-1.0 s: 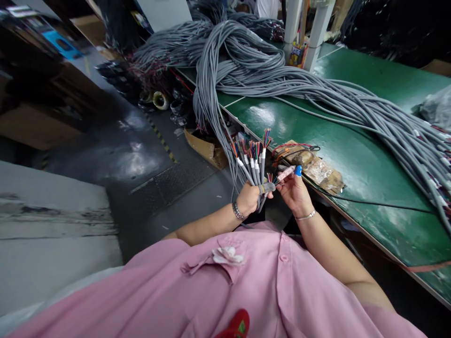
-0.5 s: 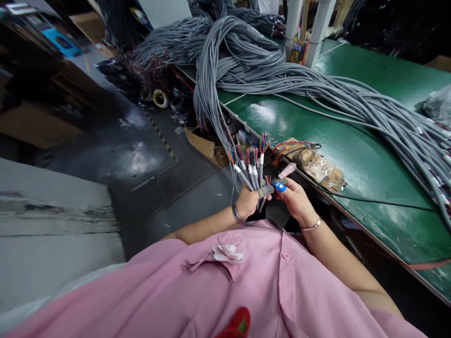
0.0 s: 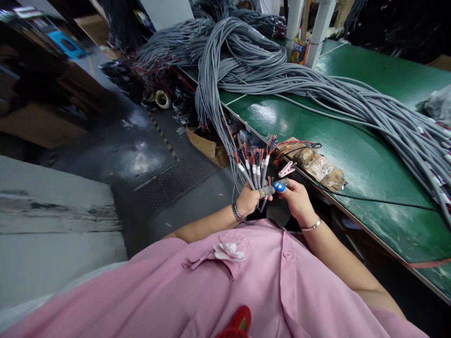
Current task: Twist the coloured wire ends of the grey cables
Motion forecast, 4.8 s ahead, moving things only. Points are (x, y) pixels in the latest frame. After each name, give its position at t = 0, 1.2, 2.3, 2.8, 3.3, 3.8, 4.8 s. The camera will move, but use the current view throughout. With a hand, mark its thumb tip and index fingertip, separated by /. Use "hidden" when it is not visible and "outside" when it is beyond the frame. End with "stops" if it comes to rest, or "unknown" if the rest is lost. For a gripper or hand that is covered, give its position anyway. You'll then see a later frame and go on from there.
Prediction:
left hand: (275, 188)/(271, 193) (279, 181)/(275, 186) (273, 179)/(271, 184) (270, 184)/(268, 189) (273, 190)/(270, 194) (271, 185)/(267, 190) (273, 183)/(268, 188)
right hand: (276, 185)/(277, 188) (299, 163)/(287, 169) (293, 165)/(288, 169) (281, 184)/(278, 185) (274, 187)/(274, 187) (278, 185)/(278, 186) (303, 165)/(286, 173)

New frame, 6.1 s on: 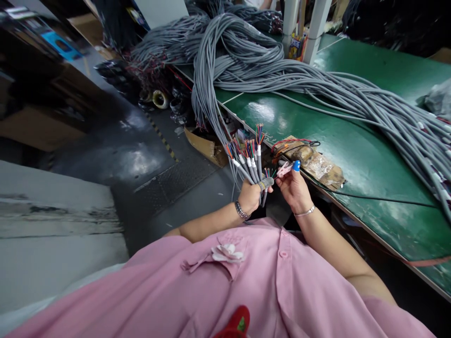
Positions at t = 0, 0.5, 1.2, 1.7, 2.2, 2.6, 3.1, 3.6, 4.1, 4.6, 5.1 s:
bunch of grey cables with coloured wire ends: (251, 168) (243, 173) (252, 190) (228, 195) (197, 184) (254, 177) (253, 183) (257, 184) (256, 188) (252, 186) (253, 180)
left hand: (272, 179)/(269, 184) (265, 182)/(265, 184) (267, 207)/(270, 196) (247, 204)/(249, 203) (220, 193)/(226, 189) (274, 191)/(276, 188) (272, 195)/(268, 199) (275, 202)/(268, 205) (272, 204)/(266, 207) (269, 197)/(266, 200) (270, 194)/(265, 197)
right hand: (296, 163)/(285, 169) (301, 175)/(291, 178) (271, 201)/(267, 193) (270, 204)/(266, 199) (273, 202)/(269, 201) (269, 205)/(267, 208) (274, 192)/(273, 189) (276, 190)/(276, 190) (270, 196)/(273, 197) (272, 193)/(272, 194) (270, 188)/(272, 191)

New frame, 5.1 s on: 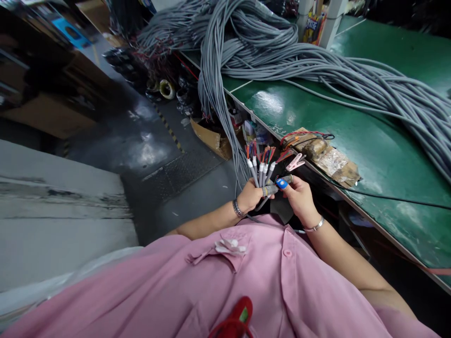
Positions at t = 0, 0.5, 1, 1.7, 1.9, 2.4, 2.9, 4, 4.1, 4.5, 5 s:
bunch of grey cables with coloured wire ends: (261, 174) (256, 168) (258, 170) (264, 174) (264, 175) (268, 178) (268, 177) (265, 171) (266, 166) (271, 157) (273, 158)
left hand: (278, 188)/(273, 191) (275, 180)/(272, 185) (278, 183)/(273, 188) (282, 190)/(276, 193) (282, 191)/(276, 194) (283, 200)/(276, 198) (283, 196)/(276, 198) (282, 193)/(274, 194) (283, 190)/(275, 190) (283, 182)/(280, 181) (285, 182)/(281, 182)
right hand: (279, 183)/(280, 186) (282, 186)/(285, 188) (285, 183)/(284, 185) (290, 183)/(286, 181) (282, 187)/(281, 185) (283, 189)/(284, 189) (286, 184)/(286, 188) (305, 174)/(300, 180) (309, 168)/(296, 176) (309, 161)/(295, 166) (311, 158)/(295, 165)

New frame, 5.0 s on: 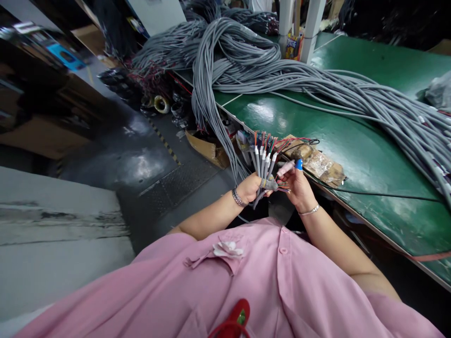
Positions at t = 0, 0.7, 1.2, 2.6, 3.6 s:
bunch of grey cables with coloured wire ends: (264, 164) (256, 166) (252, 170) (249, 171) (246, 177)
left hand: (277, 186)/(273, 186) (275, 182)/(272, 186) (272, 185)/(268, 187) (272, 181)/(270, 184) (269, 187)/(264, 190)
right hand: (299, 162)/(285, 169) (293, 162)/(285, 169) (300, 162)/(283, 171) (294, 163)/(285, 169) (283, 179)/(275, 185)

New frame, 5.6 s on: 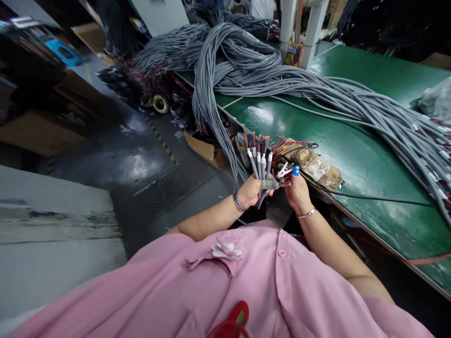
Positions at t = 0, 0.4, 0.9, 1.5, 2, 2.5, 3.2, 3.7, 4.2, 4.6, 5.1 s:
bunch of grey cables with coloured wire ends: (261, 166) (262, 168) (254, 179) (257, 182) (253, 180) (248, 178) (254, 169) (260, 169) (254, 173) (252, 176) (255, 168)
left hand: (278, 183)/(274, 185) (277, 186)/(273, 186) (272, 196)/(267, 196) (275, 196)/(270, 200) (272, 190)/(268, 196) (268, 186)/(267, 194) (273, 184)/(268, 185) (276, 185)/(272, 188) (273, 189)/(268, 191) (272, 189)/(267, 192) (274, 183)/(270, 187)

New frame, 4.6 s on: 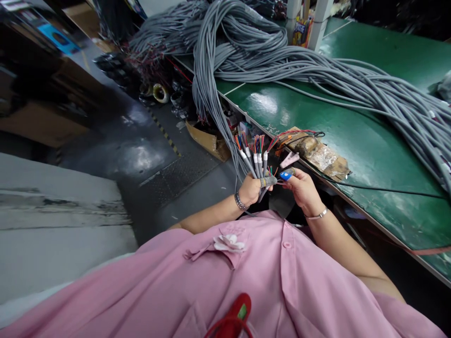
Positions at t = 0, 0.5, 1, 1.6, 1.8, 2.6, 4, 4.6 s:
bunch of grey cables with coloured wire ends: (256, 165) (259, 157) (263, 157) (251, 163) (251, 160) (254, 161) (257, 170) (250, 165)
right hand: (285, 174)/(288, 177) (297, 156)/(286, 164) (300, 152)/(289, 162) (297, 158)/(289, 162) (298, 157)/(289, 162) (301, 158)/(285, 165) (278, 180)/(279, 181) (287, 175)/(285, 178)

